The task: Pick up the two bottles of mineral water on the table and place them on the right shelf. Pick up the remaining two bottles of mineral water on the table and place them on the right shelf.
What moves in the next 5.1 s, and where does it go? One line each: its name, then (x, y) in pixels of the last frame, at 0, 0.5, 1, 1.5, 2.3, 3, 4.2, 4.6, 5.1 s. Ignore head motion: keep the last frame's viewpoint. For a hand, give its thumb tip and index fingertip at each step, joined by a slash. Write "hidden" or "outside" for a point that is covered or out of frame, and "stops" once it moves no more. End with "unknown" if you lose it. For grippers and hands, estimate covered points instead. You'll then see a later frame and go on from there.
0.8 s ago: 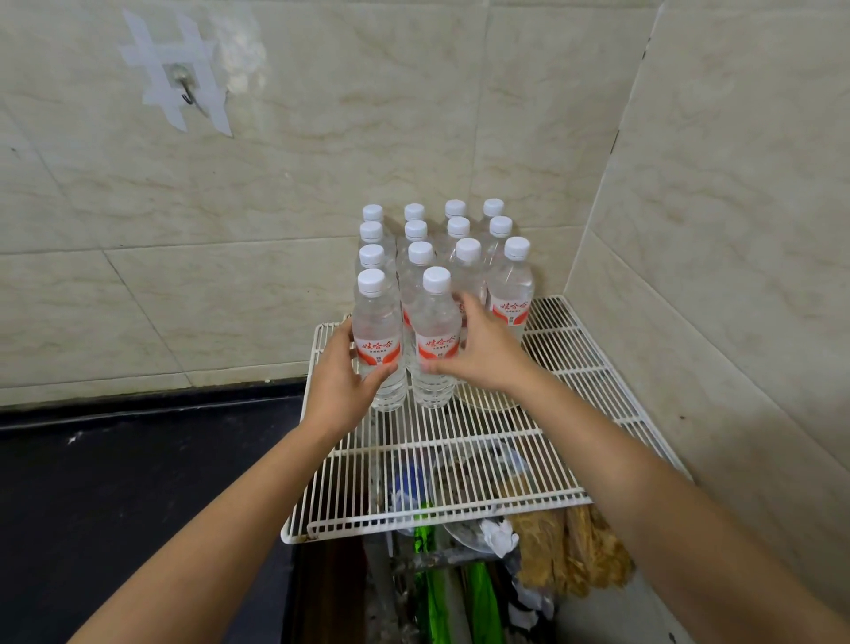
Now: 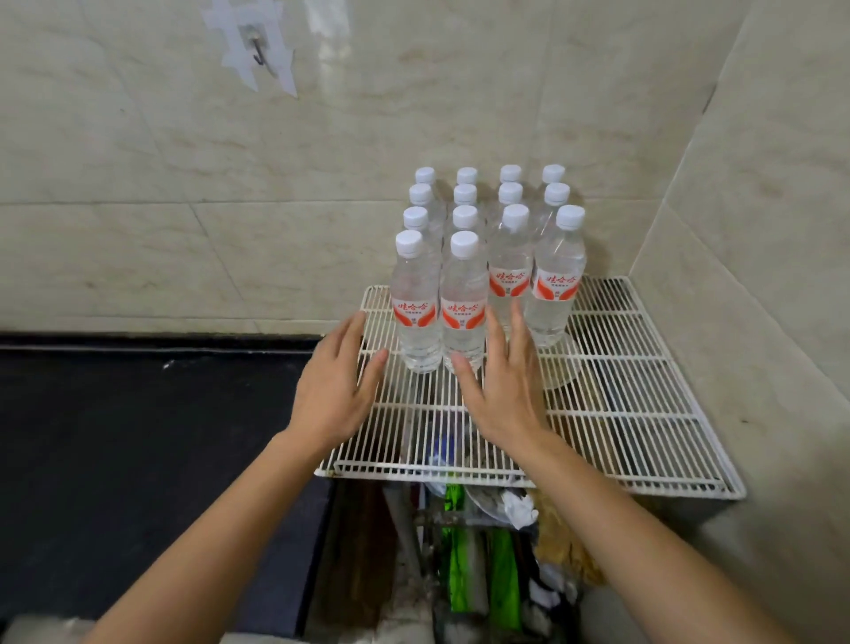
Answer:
left hand: (383, 349)/(361, 312) (32, 509)/(9, 475) outside outside outside outside outside outside outside
right hand: (454, 350)/(494, 298) (168, 447)/(183, 374) outside outside outside outside outside outside outside

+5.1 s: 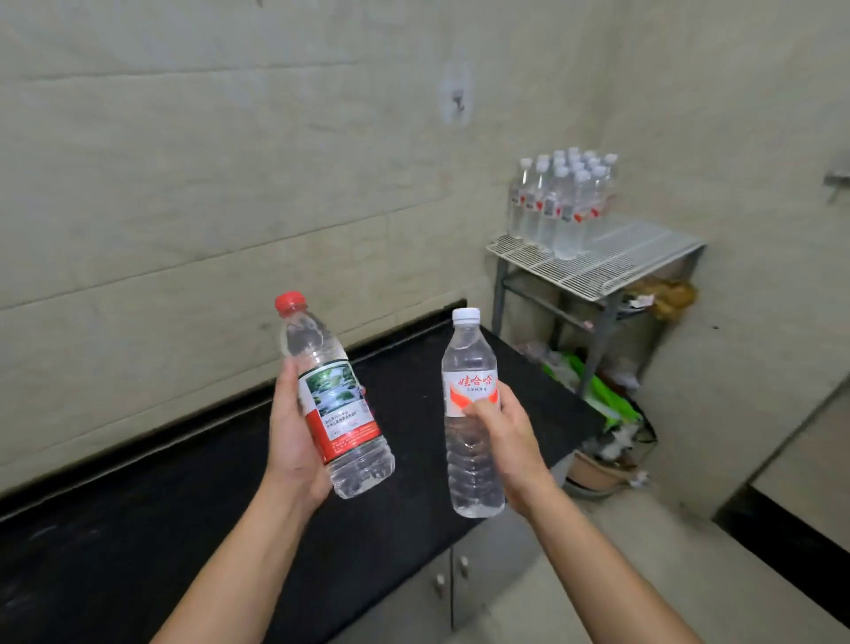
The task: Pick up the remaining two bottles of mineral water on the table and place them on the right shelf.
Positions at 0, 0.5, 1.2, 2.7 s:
red-capped water bottle: (335, 401) (577, 306) (630, 209) (642, 185)
white-capped water bottle: (471, 414) (673, 336) (695, 209) (644, 185)
left hand: (301, 353)/(350, 377) (559, 278)/(589, 291) (638, 195)/(618, 194) (642, 157)/(624, 153)
right hand: (467, 406)/(461, 396) (668, 310)/(656, 318) (687, 195)/(687, 201) (637, 155)/(627, 158)

